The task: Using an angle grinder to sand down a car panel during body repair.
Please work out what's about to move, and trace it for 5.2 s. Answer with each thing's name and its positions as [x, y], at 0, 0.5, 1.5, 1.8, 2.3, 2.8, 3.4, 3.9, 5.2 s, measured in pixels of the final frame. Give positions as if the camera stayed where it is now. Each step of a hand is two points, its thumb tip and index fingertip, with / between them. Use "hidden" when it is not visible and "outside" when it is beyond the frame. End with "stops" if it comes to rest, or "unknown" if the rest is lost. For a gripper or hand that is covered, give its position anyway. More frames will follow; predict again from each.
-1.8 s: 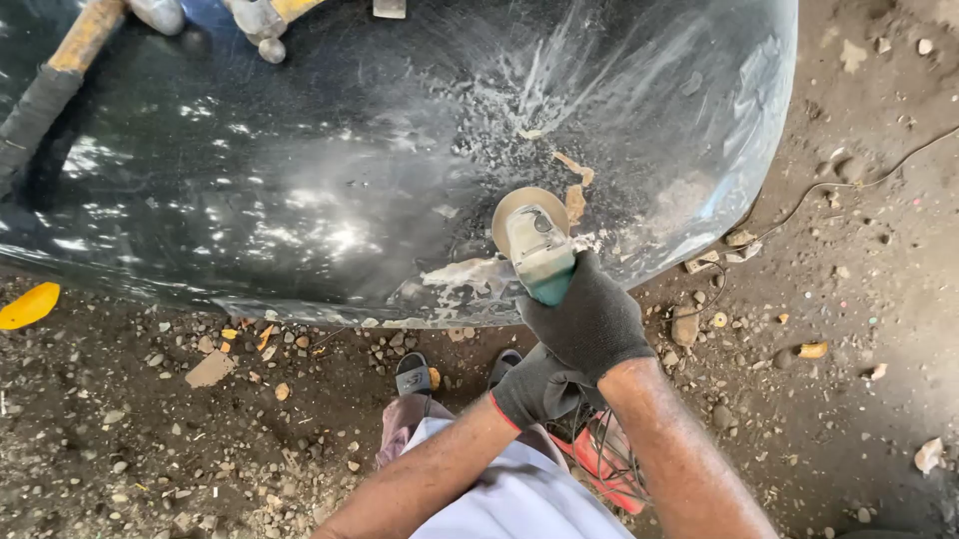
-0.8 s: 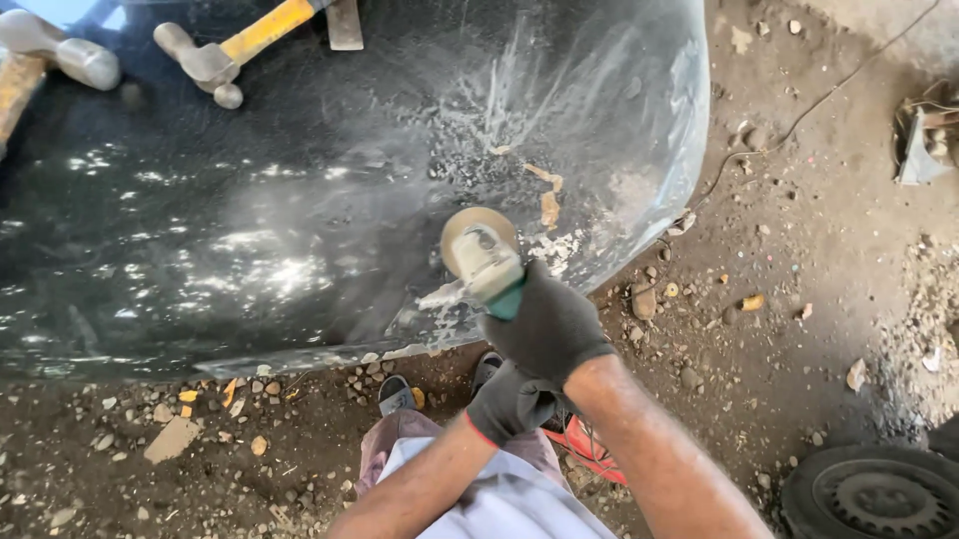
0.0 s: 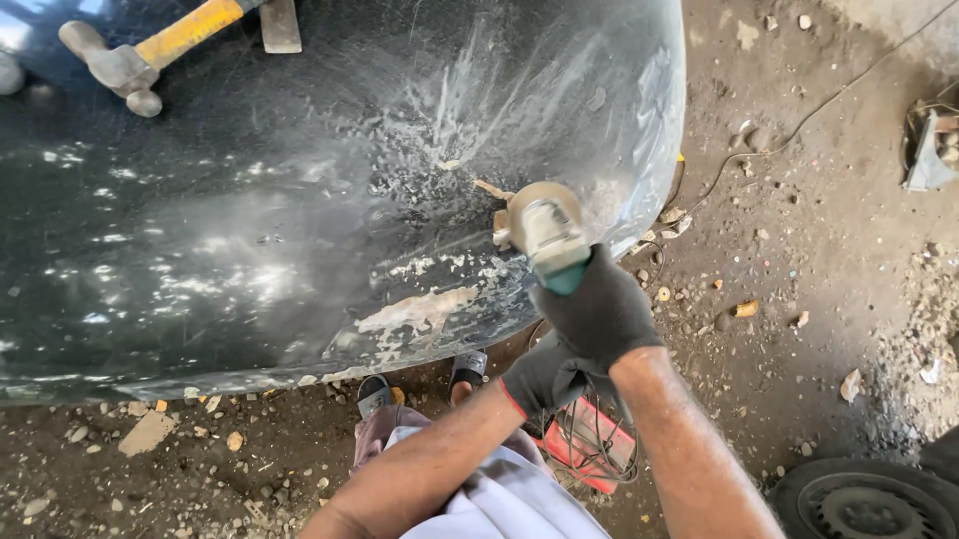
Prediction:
teal and silver angle grinder: [559, 253] [545, 236] [533, 205] [520, 210] [504, 209] [510, 188] [454, 148] [477, 136] [411, 81]
left hand: [600, 379]/[618, 375] [579, 358]/[602, 356] [588, 337]/[606, 327] [587, 329]/[608, 319] [585, 319]/[598, 304] [562, 321]/[583, 318] [499, 262]/[510, 230] [506, 258]/[517, 252] [465, 206]/[471, 199]
right hand: [536, 289]/[582, 263] [527, 271]/[566, 243] [518, 242]/[559, 215] [511, 249]/[544, 216] [499, 249]/[529, 201] [492, 228]/[533, 192] [437, 184]/[483, 158] [448, 166]/[492, 157] [382, 120]/[437, 94]

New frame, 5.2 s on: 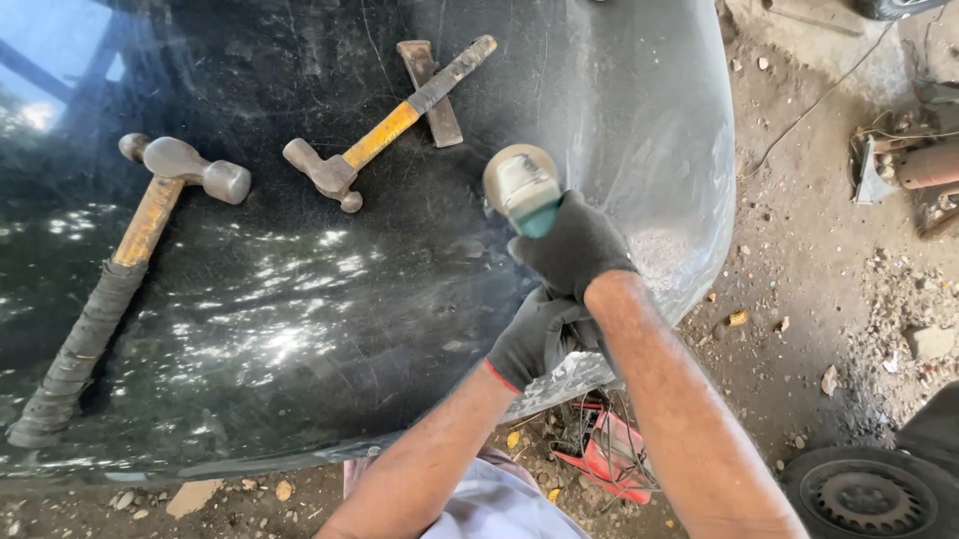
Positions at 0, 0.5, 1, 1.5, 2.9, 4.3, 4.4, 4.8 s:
teal and silver angle grinder: [530, 202] [493, 198] [575, 209] [553, 206] [598, 182] [605, 223] stops
left hand: [589, 308]/[592, 300] [563, 295]/[569, 281] [616, 311]/[618, 311] [612, 305]/[612, 292] [645, 279]/[640, 278] [658, 328]/[662, 314] [660, 330]/[662, 321] [634, 321]/[638, 329]
right hand: [518, 247]/[556, 212] [488, 239]/[521, 204] [558, 244]/[575, 226] [542, 245]/[574, 214] [581, 218]/[598, 205] [598, 261]/[631, 235] [600, 258]/[622, 245] [591, 245]/[628, 243]

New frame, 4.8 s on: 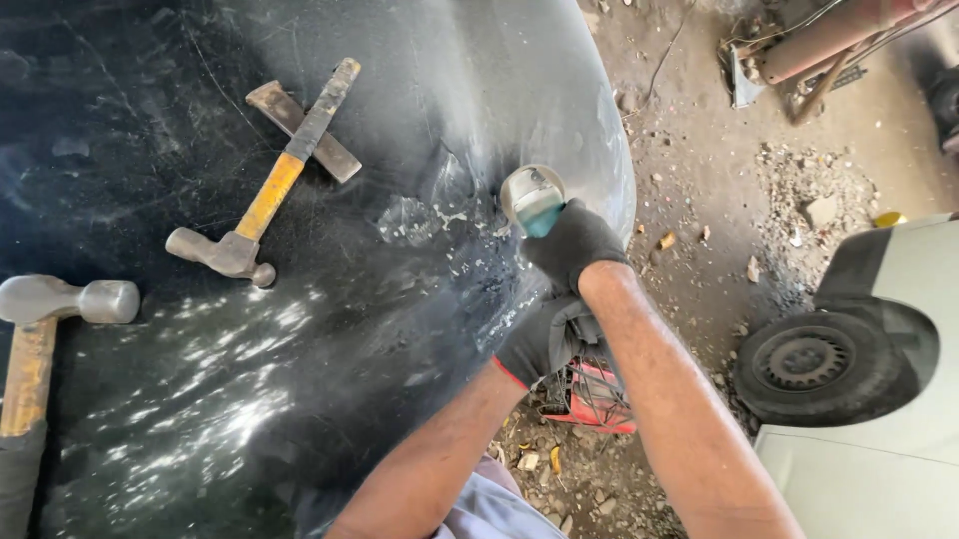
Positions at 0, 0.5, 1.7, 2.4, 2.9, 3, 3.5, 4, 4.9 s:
teal and silver angle grinder: [538, 211] [529, 201] [526, 166] [535, 219] [551, 235] [552, 239] [559, 237] [539, 241] [525, 294]
left hand: [589, 299]/[594, 305] [581, 285]/[584, 297] [616, 236]/[622, 222] [633, 296]/[634, 281] [643, 307]/[643, 283] [648, 311]/[652, 287] [653, 306]/[653, 290] [635, 319]/[635, 305] [595, 387]/[603, 365]
right hand: [527, 242]/[560, 227] [520, 239]/[554, 218] [532, 209]/[541, 180] [540, 259]/[543, 223] [559, 274]/[571, 233] [559, 279]/[569, 239] [566, 277]/[572, 237] [549, 284]/[560, 244] [523, 331]/[543, 293]

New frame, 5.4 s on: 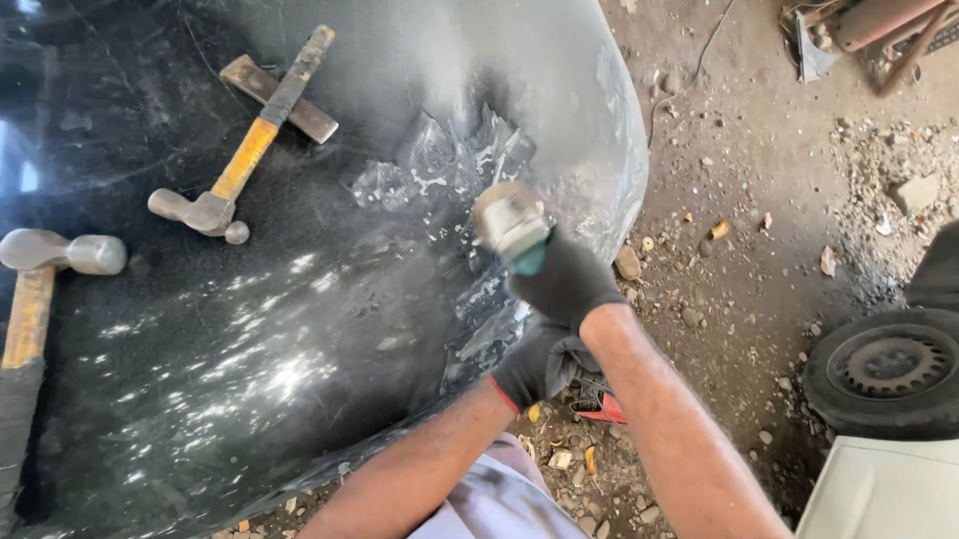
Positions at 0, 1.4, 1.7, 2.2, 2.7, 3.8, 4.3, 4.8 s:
teal and silver angle grinder: [521, 241] [537, 233] [538, 222] [527, 185] [485, 211] [541, 271] [548, 254] [545, 255]
left hand: [578, 321]/[590, 311] [611, 325]/[616, 307] [612, 313]/[616, 293] [604, 275]/[606, 263] [565, 299]/[571, 278] [594, 371]/[602, 342] [597, 346]/[607, 324] [597, 343]/[606, 325]
right hand: [517, 273]/[539, 235] [535, 270]/[558, 238] [534, 260]/[551, 225] [526, 229]/[549, 193] [485, 251]/[514, 215] [539, 299]/[551, 274] [548, 286]/[568, 258] [542, 287]/[569, 265]

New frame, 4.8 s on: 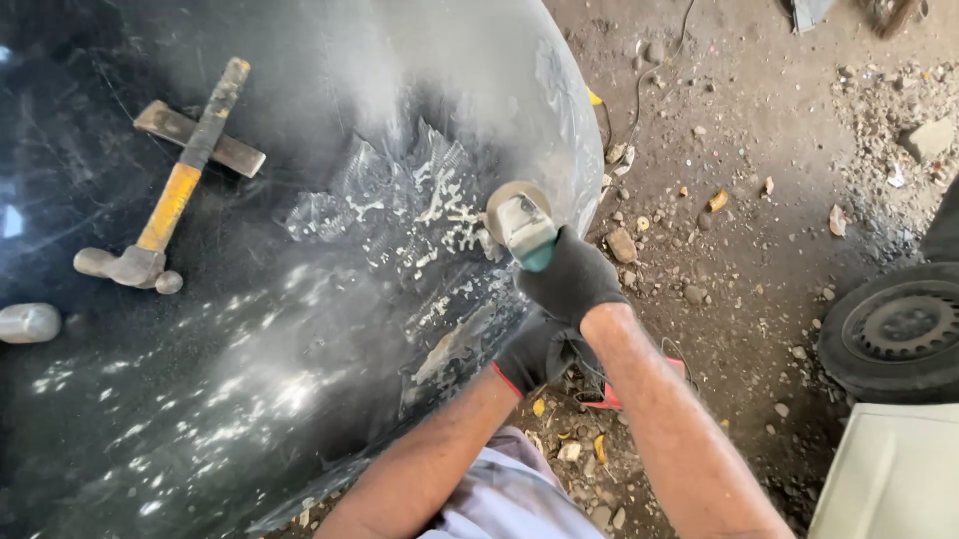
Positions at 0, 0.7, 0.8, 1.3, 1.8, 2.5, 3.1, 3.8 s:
teal and silver angle grinder: [530, 240] [490, 267] [484, 262] [456, 260] [467, 226] [442, 205] [424, 225] [452, 181]
left hand: [589, 326]/[599, 306] [543, 325]/[555, 300] [535, 336]/[547, 312] [501, 348]/[517, 335] [610, 328]/[624, 320] [646, 315]/[661, 302] [526, 340]/[546, 333] [528, 255]/[536, 231]
right hand: [527, 272]/[555, 248] [501, 303]/[526, 274] [493, 301]/[516, 271] [485, 301]/[504, 268] [479, 270]/[500, 243] [443, 234]/[439, 223] [439, 278]/[458, 239] [455, 216]/[484, 181]

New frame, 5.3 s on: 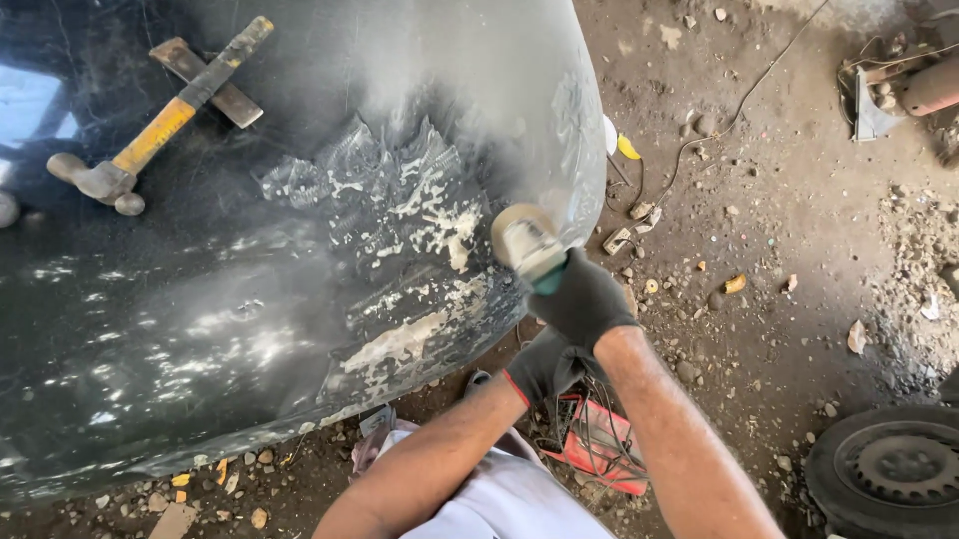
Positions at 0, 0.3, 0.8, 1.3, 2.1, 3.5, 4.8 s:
teal and silver angle grinder: [541, 262] [539, 271] [539, 286] [538, 279] [495, 279] [461, 256] [505, 312]
left hand: [600, 355]/[617, 337] [593, 362]/[612, 339] [602, 379]/[614, 355] [585, 355]/[594, 342] [544, 374]/[562, 366] [530, 361]/[538, 356] [553, 413]/[571, 403]
right hand: [532, 297]/[558, 268] [531, 307]/[560, 275] [536, 310]/[570, 287] [522, 311]/[555, 286] [479, 313]/[512, 287] [445, 281]/[478, 254] [490, 342]/[525, 320]

